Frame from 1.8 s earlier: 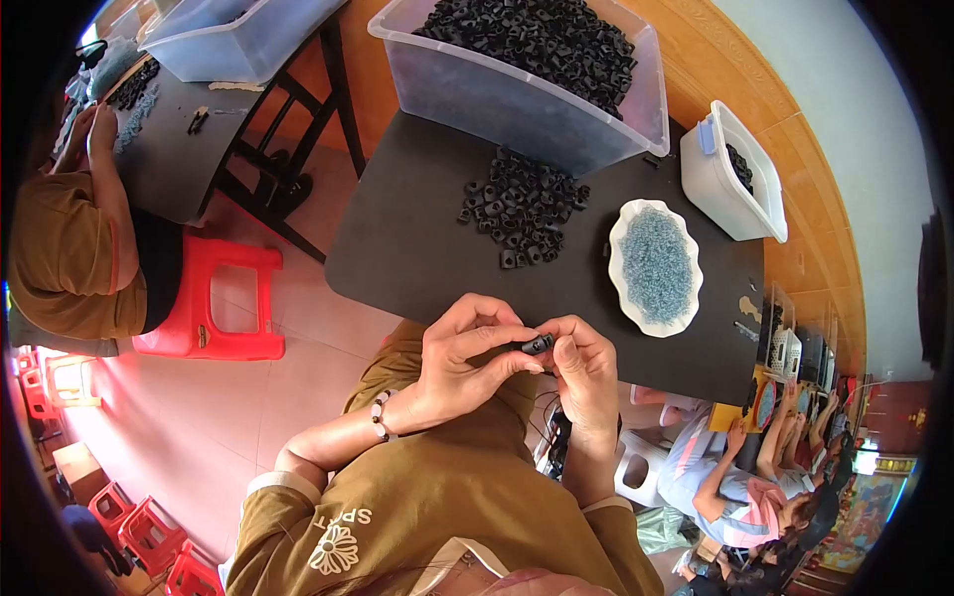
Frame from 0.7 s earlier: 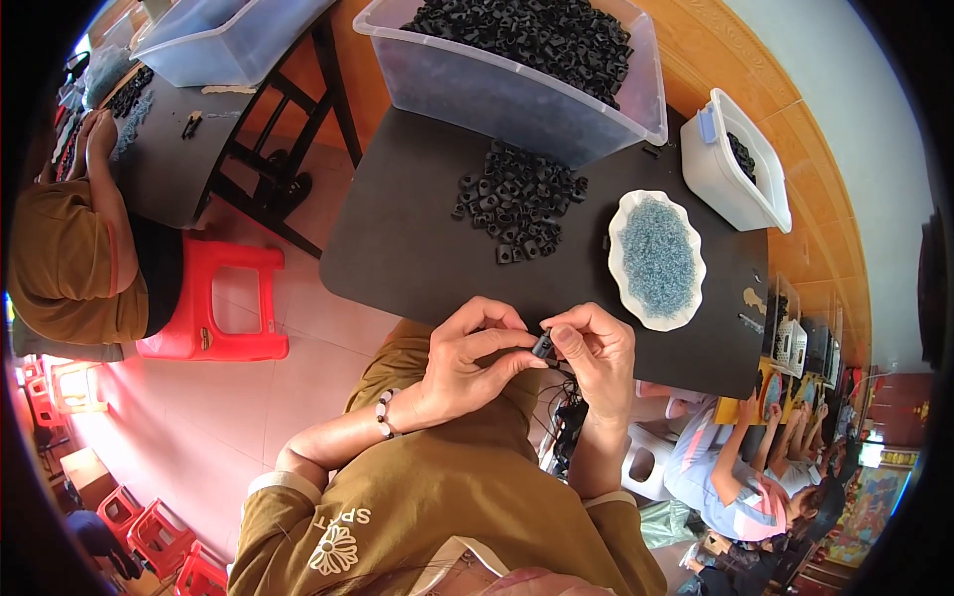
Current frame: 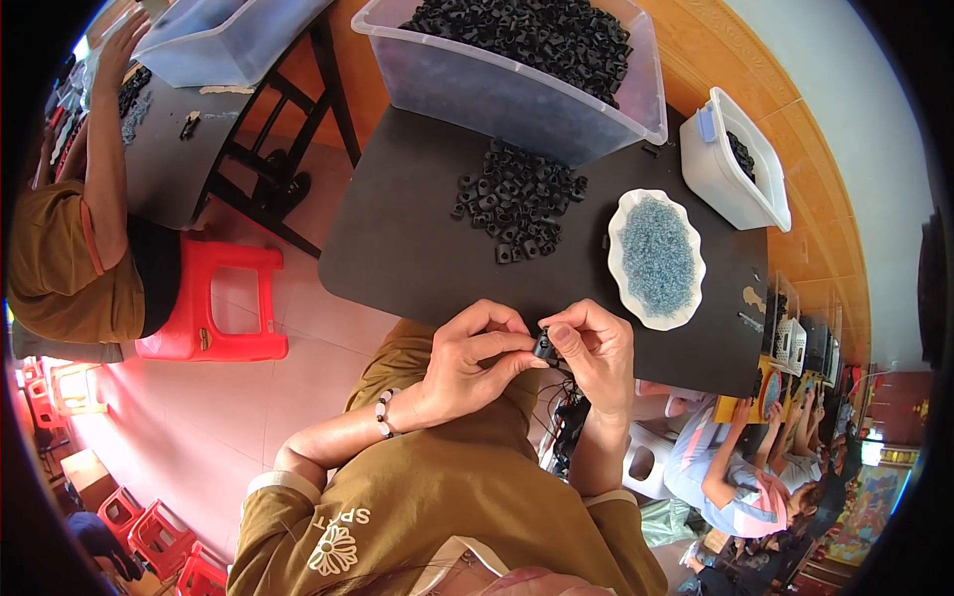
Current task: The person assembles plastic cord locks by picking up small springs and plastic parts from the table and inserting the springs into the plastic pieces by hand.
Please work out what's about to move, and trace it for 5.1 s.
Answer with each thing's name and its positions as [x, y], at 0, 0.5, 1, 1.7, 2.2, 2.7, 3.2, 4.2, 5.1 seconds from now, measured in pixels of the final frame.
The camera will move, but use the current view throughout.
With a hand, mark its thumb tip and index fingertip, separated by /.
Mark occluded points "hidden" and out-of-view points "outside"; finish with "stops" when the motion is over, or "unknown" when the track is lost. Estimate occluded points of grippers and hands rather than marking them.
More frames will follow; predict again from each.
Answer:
black plastic cord lock: hidden hidden hidden [555, 277] [514, 300] [519, 306] [530, 314] [523, 332] [514, 331]
small metal spring: hidden hidden hidden hidden hidden hidden [651, 288] [527, 326] hidden
left hand: [534, 360]/[534, 344] [533, 356]/[530, 345] [528, 350]/[524, 347] [536, 317]/[537, 276] [520, 310]/[524, 288] [525, 323]/[525, 297] [535, 330]/[533, 303] [525, 346]/[531, 322] [518, 343]/[523, 317]
right hand: [551, 324]/[547, 327] [787, 179]/[792, 176] [599, 208]/[599, 194] [567, 284]/[560, 278] [634, 269]/[636, 259] [670, 269]/[670, 260] [652, 284]/[655, 287] [531, 328]/[544, 312] [530, 328]/[522, 308]

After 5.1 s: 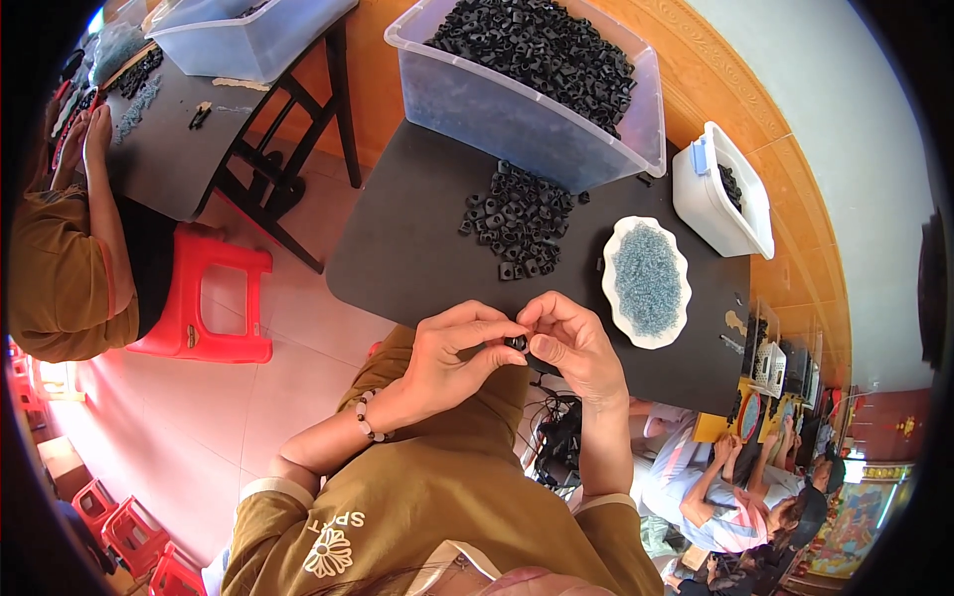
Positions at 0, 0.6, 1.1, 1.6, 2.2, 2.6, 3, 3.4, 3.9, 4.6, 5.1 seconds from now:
left hand: [519, 354]/[524, 329] [517, 353]/[519, 324] [518, 363]/[524, 336] [520, 354]/[521, 324] [522, 353]/[516, 326] [524, 361]/[524, 338] [527, 364]/[522, 333] [523, 362]/[521, 338] [522, 368]/[525, 340] [522, 367]/[523, 338] [524, 373]/[511, 353]
right hand: [533, 339]/[524, 322] [526, 339]/[521, 321] [533, 338]/[530, 326] [533, 339]/[533, 328] [533, 339]/[528, 333] [534, 344]/[526, 327] [534, 364]/[544, 343] [526, 370]/[543, 354] stops

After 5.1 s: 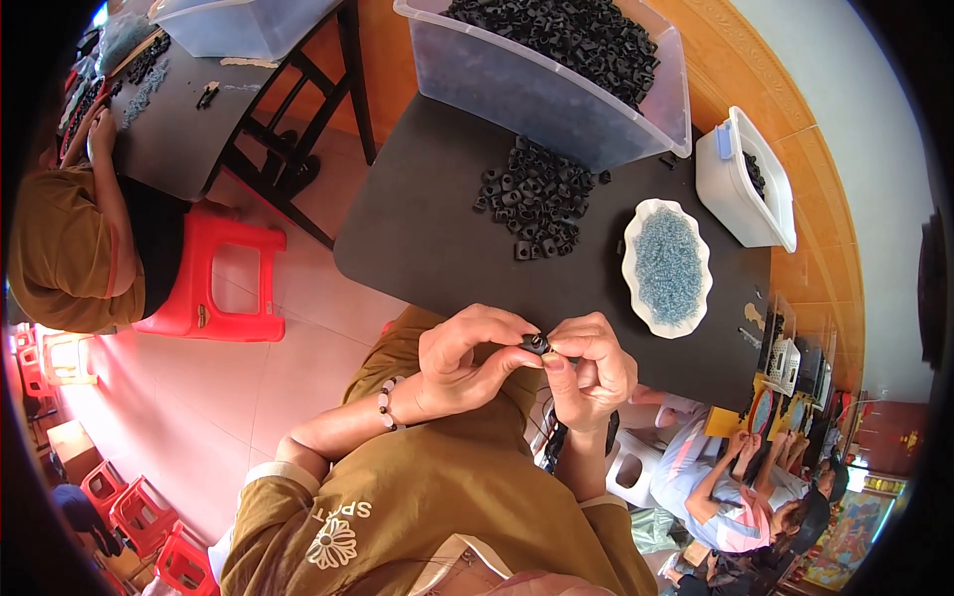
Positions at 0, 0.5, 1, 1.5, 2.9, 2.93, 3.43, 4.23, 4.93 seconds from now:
black plastic cord lock: [535, 344] [541, 351] [537, 346] [534, 338] [532, 341] [532, 341] [530, 336] [532, 336] [534, 318]
left hand: [537, 359]/[525, 338] [537, 360]/[532, 344] [537, 357]/[530, 342] [523, 348]/[537, 324] [516, 348]/[530, 325] [517, 347]/[531, 325] [517, 347]/[529, 322] [514, 342]/[529, 325] [517, 335]/[524, 314]

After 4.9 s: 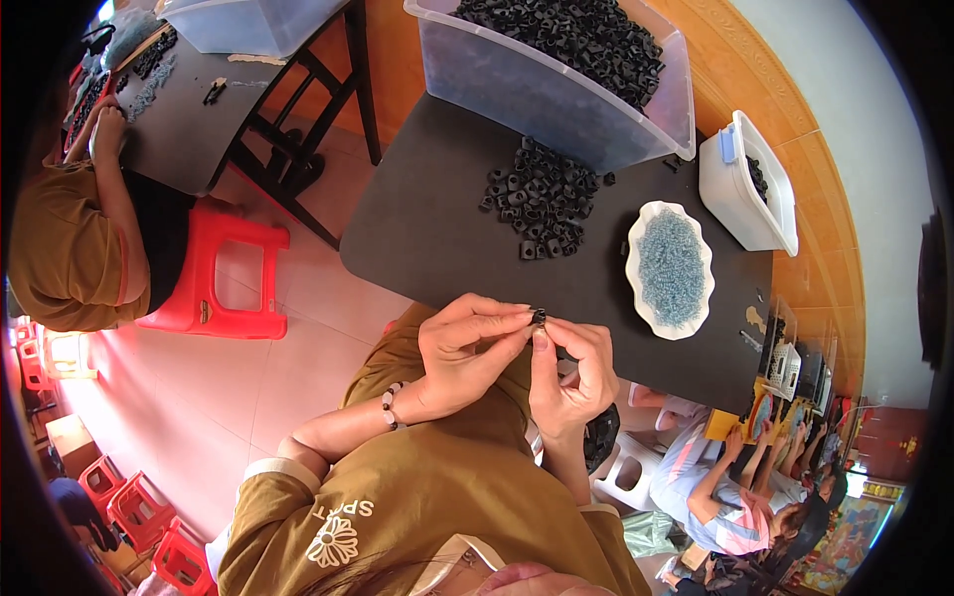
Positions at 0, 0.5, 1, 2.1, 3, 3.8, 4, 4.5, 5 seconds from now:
black plastic cord lock: [538, 317] [540, 336] [544, 346] [536, 361] [537, 359] [538, 333] [547, 331] [564, 330] [571, 316]
left hand: [521, 334]/[528, 313] [525, 348]/[536, 327] [529, 356]/[538, 340] [524, 361]/[541, 347] [523, 353]/[542, 347] [527, 335]/[543, 316] [537, 336]/[548, 315] [553, 341]/[565, 324] [556, 331]/[565, 311]
right hand: [539, 332]/[549, 329] [543, 342]/[557, 340] [540, 360]/[551, 333] [549, 358]/[554, 348] [545, 358]/[553, 357] [550, 332]/[550, 330] [559, 331]/[558, 331] [571, 332]/[568, 315] [572, 329]/[587, 328]

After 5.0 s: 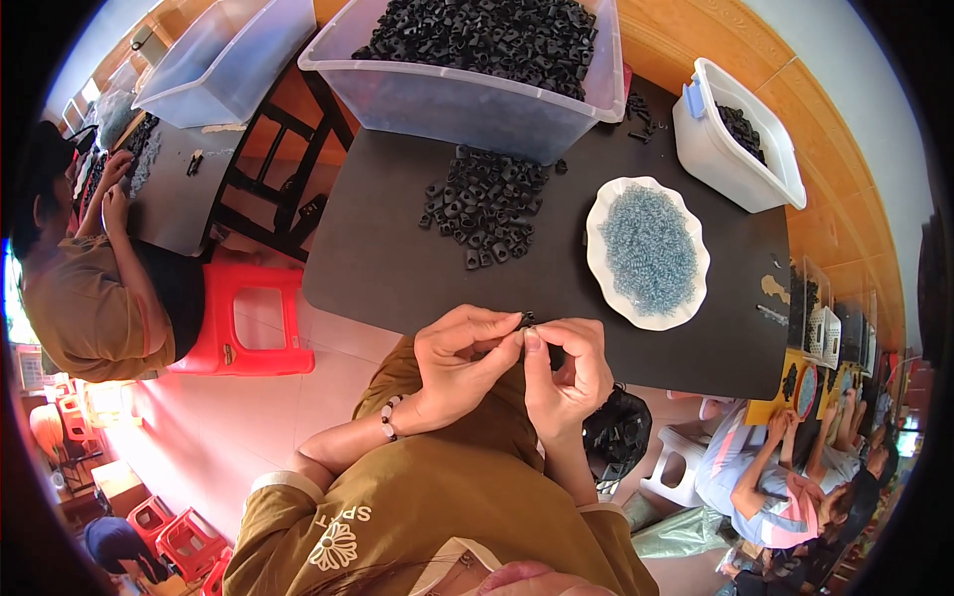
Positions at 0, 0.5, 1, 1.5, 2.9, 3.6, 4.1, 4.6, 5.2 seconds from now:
black plastic cord lock: [526, 320] [530, 338] [523, 347] [522, 349] [513, 335] [596, 250] [634, 138] hidden hidden
left hand: [515, 338]/[519, 317] [523, 355]/[533, 316] [521, 360]/[534, 332] [517, 357]/[531, 336] [507, 348]/[515, 283] [495, 308]/[496, 248] [454, 291]/[461, 279] stops
right hand: [530, 334]/[542, 332] [531, 349]/[549, 342] [528, 356]/[543, 345] [527, 359]/[535, 361] [518, 339]/[516, 320] [616, 241]/[613, 247] [642, 140]/[640, 146] [643, 148]/[633, 137] [618, 162]/[616, 154]

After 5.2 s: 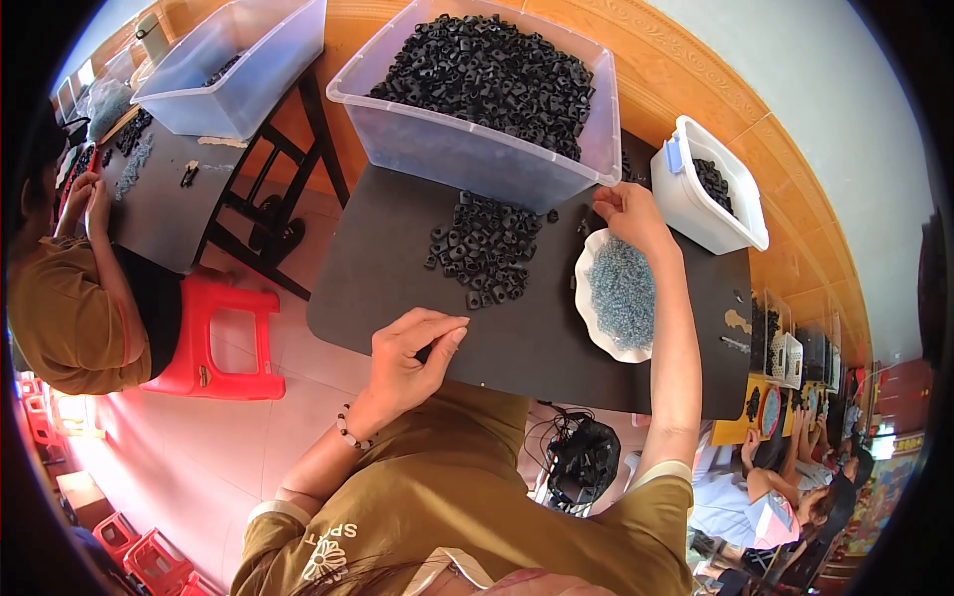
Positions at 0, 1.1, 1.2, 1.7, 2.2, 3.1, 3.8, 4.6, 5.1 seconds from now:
small black plastic piece: [553, 216] [560, 222] [561, 226] [528, 308] hidden hidden hidden hidden hidden
small tangled metal springs: hidden hidden hidden hidden [631, 295] [652, 291] [635, 304] [633, 301] [631, 293]
left hand: [459, 331]/[465, 320] [459, 335]/[466, 324] [458, 335]/[466, 324] [479, 312]/[482, 293] [464, 304]/[475, 287] [556, 326]/[559, 317] [624, 314]/[631, 303] [629, 298]/[628, 308] [620, 293]/[615, 298]
right hand: [600, 210]/[597, 202] [565, 234]/[569, 222] [566, 235]/[570, 223] [538, 316]/[541, 300] [639, 302]/[643, 292] [657, 288]/[649, 280] [651, 293]/[640, 287] [639, 299]/[638, 293] [633, 301]/[635, 286]

